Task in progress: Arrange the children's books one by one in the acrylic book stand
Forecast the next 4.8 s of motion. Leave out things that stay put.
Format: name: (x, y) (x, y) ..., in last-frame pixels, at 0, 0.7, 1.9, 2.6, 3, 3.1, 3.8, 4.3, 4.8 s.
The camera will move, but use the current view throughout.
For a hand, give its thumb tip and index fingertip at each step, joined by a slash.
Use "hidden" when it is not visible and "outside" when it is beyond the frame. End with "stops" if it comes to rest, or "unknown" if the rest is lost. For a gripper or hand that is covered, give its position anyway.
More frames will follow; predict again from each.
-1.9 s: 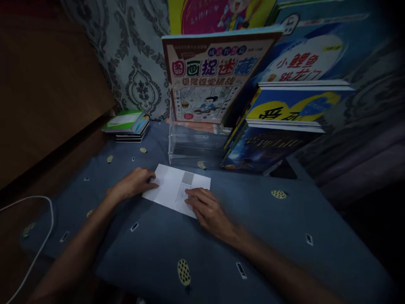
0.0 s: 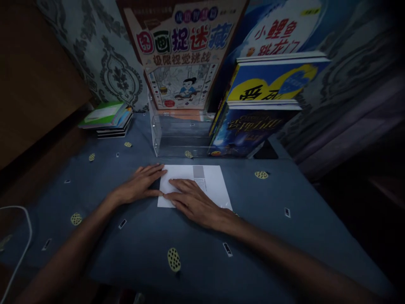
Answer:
white booklet with grey stripe: (194, 186) (196, 184) (196, 184) (192, 183) (192, 185) (192, 186) (200, 176) (196, 158) (181, 169)
left hand: (164, 194)/(168, 172) (163, 196)/(168, 172) (207, 212)/(227, 212) (164, 205)/(173, 192) (161, 196)/(180, 185) (163, 193)/(181, 185) (170, 177)/(162, 187) (166, 169)/(175, 170) (165, 176)/(169, 174)
right hand: (172, 200)/(164, 196) (212, 181)/(209, 167) (214, 184)/(210, 168) (195, 205)/(188, 188) (191, 213)/(186, 192) (192, 215)/(186, 195) (230, 181)/(228, 179) (210, 178)/(205, 179) (204, 179)/(205, 190)

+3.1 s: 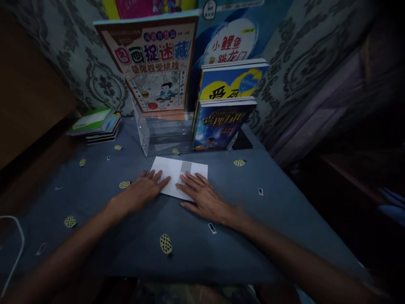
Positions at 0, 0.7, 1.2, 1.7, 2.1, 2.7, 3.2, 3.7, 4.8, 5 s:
white booklet with grey stripe: (178, 177) (182, 165) (177, 150) (166, 161) (163, 149) (144, 38) (147, 61) (157, 83) (157, 77) (158, 78)
left hand: (153, 187)/(170, 179) (156, 170)/(151, 180) (152, 162)/(162, 165) (152, 169)/(157, 168) (141, 147)/(150, 139) (113, 49)/(122, 39) (126, 72)/(128, 66) (136, 88)/(138, 84) (132, 87)/(132, 86) (132, 88)/(133, 85)
right hand: (181, 204)/(175, 187) (209, 168)/(208, 168) (190, 166)/(188, 169) (186, 167)/(188, 178) (183, 157)/(188, 167) (178, 58)/(186, 69) (174, 72)/(174, 80) (179, 92)/(180, 55) (175, 97)/(185, 63) (175, 97)/(184, 65)

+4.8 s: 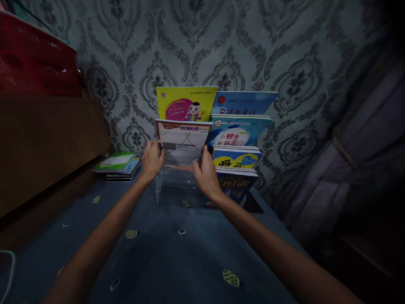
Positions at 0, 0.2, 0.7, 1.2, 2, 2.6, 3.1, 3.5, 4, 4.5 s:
green picture book: (115, 162) (115, 162) (115, 162) (115, 162) (118, 162) (117, 165) (117, 169) (117, 175) (118, 185) (125, 206)
left hand: (163, 149)/(163, 148) (162, 149)/(163, 148) (162, 151)/(162, 150) (154, 161)/(154, 153) (118, 176)/(119, 163) (118, 174)/(120, 172) (118, 178)/(122, 173) (121, 188)/(124, 177) (118, 205)/(127, 194) (133, 221)/(132, 214)
right hand: (193, 161)/(202, 142) (193, 162)/(202, 143) (195, 164)/(202, 145) (195, 172)/(202, 151) (195, 229)/(190, 214) (195, 231)/(188, 217) (194, 232)/(185, 225) (193, 232)/(184, 227) stops

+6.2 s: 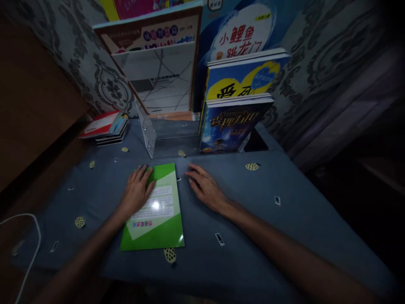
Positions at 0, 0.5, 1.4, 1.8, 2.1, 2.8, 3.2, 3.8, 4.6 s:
green picture book: (154, 204) (195, 208) (190, 202) (188, 198) (187, 200) (164, 199) stops
left hand: (153, 180)/(152, 168) (173, 178)/(179, 164) (172, 179)/(178, 169) (172, 176)/(177, 167) (185, 175)/(191, 166) (201, 193)/(195, 175) (200, 188)/(196, 183) (198, 185)/(197, 183) (190, 182)/(183, 167)
right hand: (191, 180)/(183, 174) (184, 189)/(174, 178) (196, 179)/(192, 165) (204, 167)/(196, 158) (206, 165)/(197, 155) (210, 163)/(200, 158) (215, 164)/(204, 162) (216, 168)/(204, 165) (199, 180)/(196, 185)

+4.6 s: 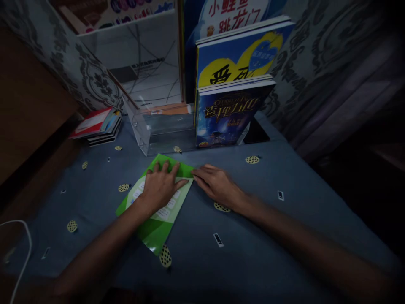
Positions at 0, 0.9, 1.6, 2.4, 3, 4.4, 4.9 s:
green picture book: (156, 199) (169, 190) (168, 186) (169, 186) (169, 188) (166, 189) (166, 190)
left hand: (186, 179)/(178, 164) (182, 171)/(178, 160) (182, 171)/(180, 161) (185, 226)/(190, 211) (184, 222)/(189, 213) (144, 237)/(150, 229) (185, 222)/(193, 217)
right hand: (194, 177)/(192, 182) (187, 160)/(180, 157) (189, 165)/(180, 163) (191, 178)/(181, 176) (196, 204)/(186, 205) (198, 243)/(187, 235) (201, 241)/(191, 239)

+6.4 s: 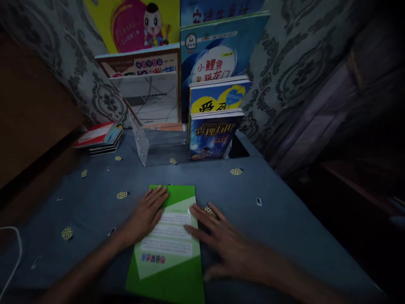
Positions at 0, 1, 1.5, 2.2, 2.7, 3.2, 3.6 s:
green picture book: (168, 236) (168, 184) (172, 195) (174, 200) stops
left hand: (161, 210)/(169, 194) (129, 184)/(149, 181) (146, 175)/(154, 174) (148, 177)/(153, 171) (150, 180)/(155, 169) stops
right hand: (202, 278)/(183, 226) (204, 188)/(204, 206) (191, 176)/(193, 189) (195, 177)/(194, 184) (156, 190)/(148, 179) (175, 181)/(172, 169) (183, 177)/(180, 168)

